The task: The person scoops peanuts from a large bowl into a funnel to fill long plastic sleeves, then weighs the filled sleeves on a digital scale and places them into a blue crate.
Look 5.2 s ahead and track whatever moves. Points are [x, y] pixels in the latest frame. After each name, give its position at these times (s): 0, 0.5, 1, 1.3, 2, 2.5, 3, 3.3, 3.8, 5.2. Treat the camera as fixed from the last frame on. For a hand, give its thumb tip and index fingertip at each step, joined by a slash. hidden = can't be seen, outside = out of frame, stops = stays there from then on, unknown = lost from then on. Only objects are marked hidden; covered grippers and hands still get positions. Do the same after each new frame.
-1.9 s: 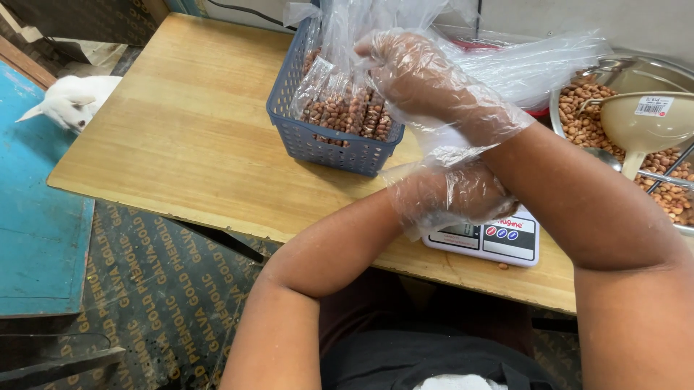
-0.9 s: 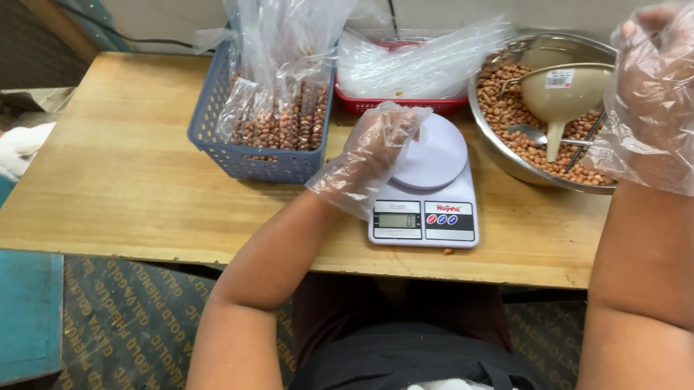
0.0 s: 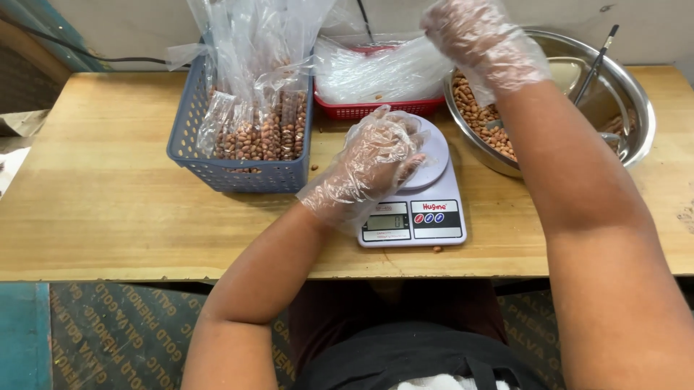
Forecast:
beige plastic funnel: [564, 78] [564, 78] [564, 78] [564, 78] [564, 78] [564, 78] [549, 64] outside outside [463, 4]
metal spoon: [602, 136] [602, 136] [602, 136] [602, 136] [602, 136] [602, 136] [602, 136] [602, 136] [602, 136] [546, 130]
long clear plastic sleeve: hidden hidden [417, 105] [405, 131] [418, 108] [415, 100] [408, 105] [406, 106] [414, 108] [406, 123]
left hand: [422, 159]/[423, 135] [420, 157]/[416, 140] [402, 107]/[425, 108] [405, 102]/[404, 96] [422, 77]/[450, 68] [466, 57]/[430, 50] [457, 72]/[444, 67] [452, 76]/[437, 70] [455, 74]/[450, 73] [438, 56]/[434, 69]
right hand: [431, 31]/[425, 28] [410, 33]/[412, 38] [470, 91]/[464, 107] [414, 154]/[422, 159] [459, 61]/[489, 3] outside [566, 45]/[570, 40] [690, 30]/[652, 15] [632, 67]/[649, 54] [593, 128]/[585, 124]

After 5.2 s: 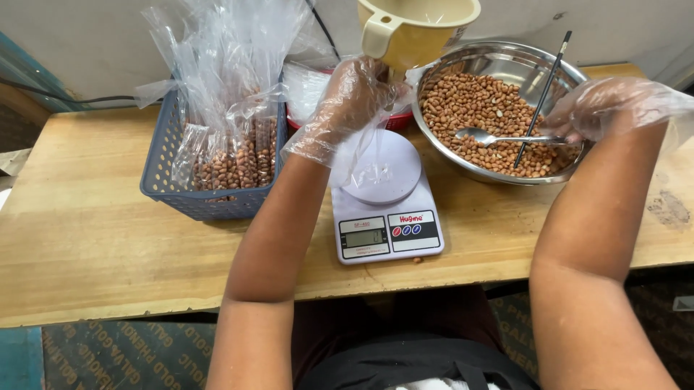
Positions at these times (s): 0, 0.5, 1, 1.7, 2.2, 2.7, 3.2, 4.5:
beige plastic funnel: [415, 27] [414, 27] [423, 29] [420, 34] [420, 31] [418, 38] [421, 56] [402, 4]
metal spoon: [507, 139] [531, 68] [510, 69] [501, 76] [487, 83] [524, 47] [535, 8] [473, 54]
long clear plastic sleeve: [374, 141] [376, 141] [376, 142] [374, 140] [374, 141] [368, 148] [366, 151] [398, 140]
left hand: [398, 77]/[396, 89] [400, 71]/[399, 80] [412, 89]/[406, 79] [401, 82]/[400, 88] [398, 75]/[391, 87] [399, 96]/[398, 92] [396, 103]/[401, 100] [406, 47]/[423, 38]
right hand: [555, 133]/[548, 129] [562, 79]/[552, 75] [535, 80]/[528, 73] [536, 37]/[532, 41] [511, 50]/[506, 59] [586, 16]/[575, 17] outside outside/[588, 3]

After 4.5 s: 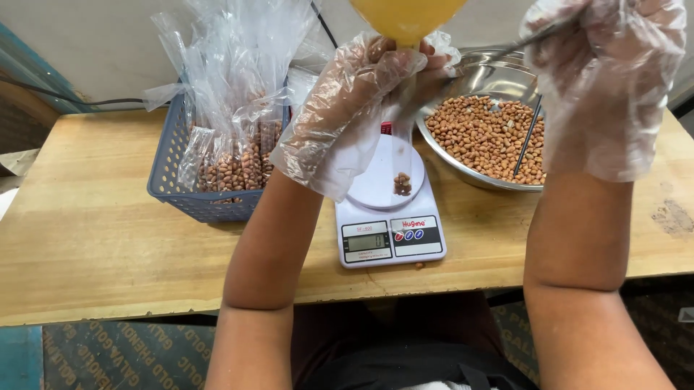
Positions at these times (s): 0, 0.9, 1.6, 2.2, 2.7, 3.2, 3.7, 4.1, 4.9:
beige plastic funnel: [408, 13] [427, 62] [416, 101] [424, 92] [425, 60] [402, 22] [377, 20] [425, 69] [455, 84]
metal spoon: [477, 63] [516, 116] [531, 71] [510, 33] [467, 15] [466, 70] [461, 72] [567, 58] [520, 118]
long clear plastic sleeve: [402, 146] [377, 171] [385, 167] [382, 171] [377, 153] [401, 145] [390, 139] [393, 152] [402, 163]
left hand: [411, 55]/[428, 46] [396, 108]/[386, 109] [371, 135]/[377, 129] [384, 128]/[393, 128] [413, 76]/[417, 52] [416, 57]/[425, 47] [395, 52]/[408, 40] [411, 81]/[408, 82] [392, 94]/[406, 100]
right hand: outside/[591, 13] [549, 76]/[544, 83] [596, 40]/[595, 42] outside [630, 22]/[615, 17] [627, 37]/[564, 31] [574, 6]/[555, 18] [607, 15]/[598, 25] [553, 106]/[563, 94]

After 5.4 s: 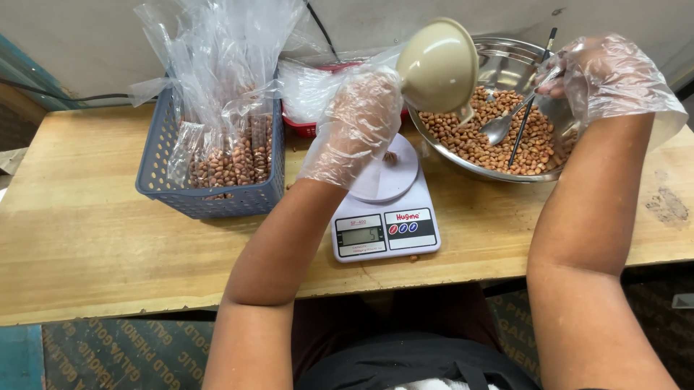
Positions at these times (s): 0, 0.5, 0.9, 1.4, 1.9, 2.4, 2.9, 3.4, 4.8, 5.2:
beige plastic funnel: [438, 67] [408, 29] [413, 100] [447, 71] [440, 27] [400, 11] [386, 8] [378, 10] [369, 10] [373, 6]
metal spoon: [514, 112] [526, 106] [547, 56] [550, 16] [571, 12] outside [454, 52] [453, 59] [442, 54] [544, 30]
long clear plastic sleeve: [396, 157] [401, 158] [397, 152] [391, 139] [396, 147] [400, 136] [394, 138] [385, 133] [376, 133] [387, 144]
left hand: [389, 96]/[391, 101] [386, 80]/[407, 78] [377, 89]/[390, 86] [413, 117]/[413, 110] [416, 79]/[430, 61] [402, 55]/[425, 42] [382, 42]/[413, 35] [385, 45]/[405, 37] [375, 30]/[399, 31] [369, 35]/[405, 25]
right hand: [544, 94]/[554, 79] [558, 96]/[566, 82] [619, 15]/[609, 22] outside/[648, 0] [693, 8]/outside outside/[573, 5] outside/[554, 33] [568, 29]/[575, 26] [626, 22]/[570, 17] outside/[573, 21]

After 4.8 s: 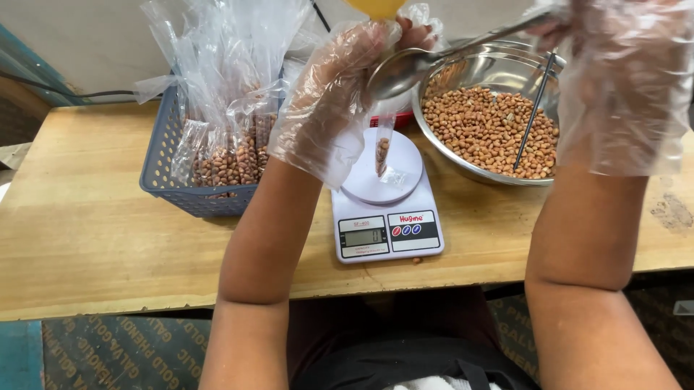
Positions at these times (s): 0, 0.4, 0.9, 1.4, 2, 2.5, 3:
metal spoon: [450, 52] [554, 28] [454, 54] [456, 41] [453, 56] [512, 25] [578, 144]
long clear plastic sleeve: [384, 132] [395, 144] stops
left hand: [385, 27]/[409, 28] [378, 32]/[415, 22] [377, 28]/[409, 21] [373, 36]/[407, 16] [384, 25]/[416, 22] [384, 35]/[405, 11] [392, 31]/[424, 27]
right hand: [641, 21]/[582, 15] outside/[585, 19] outside/[592, 23] outside/[575, 8] [629, 42]/[607, 22] outside [688, 55]/[672, 48]

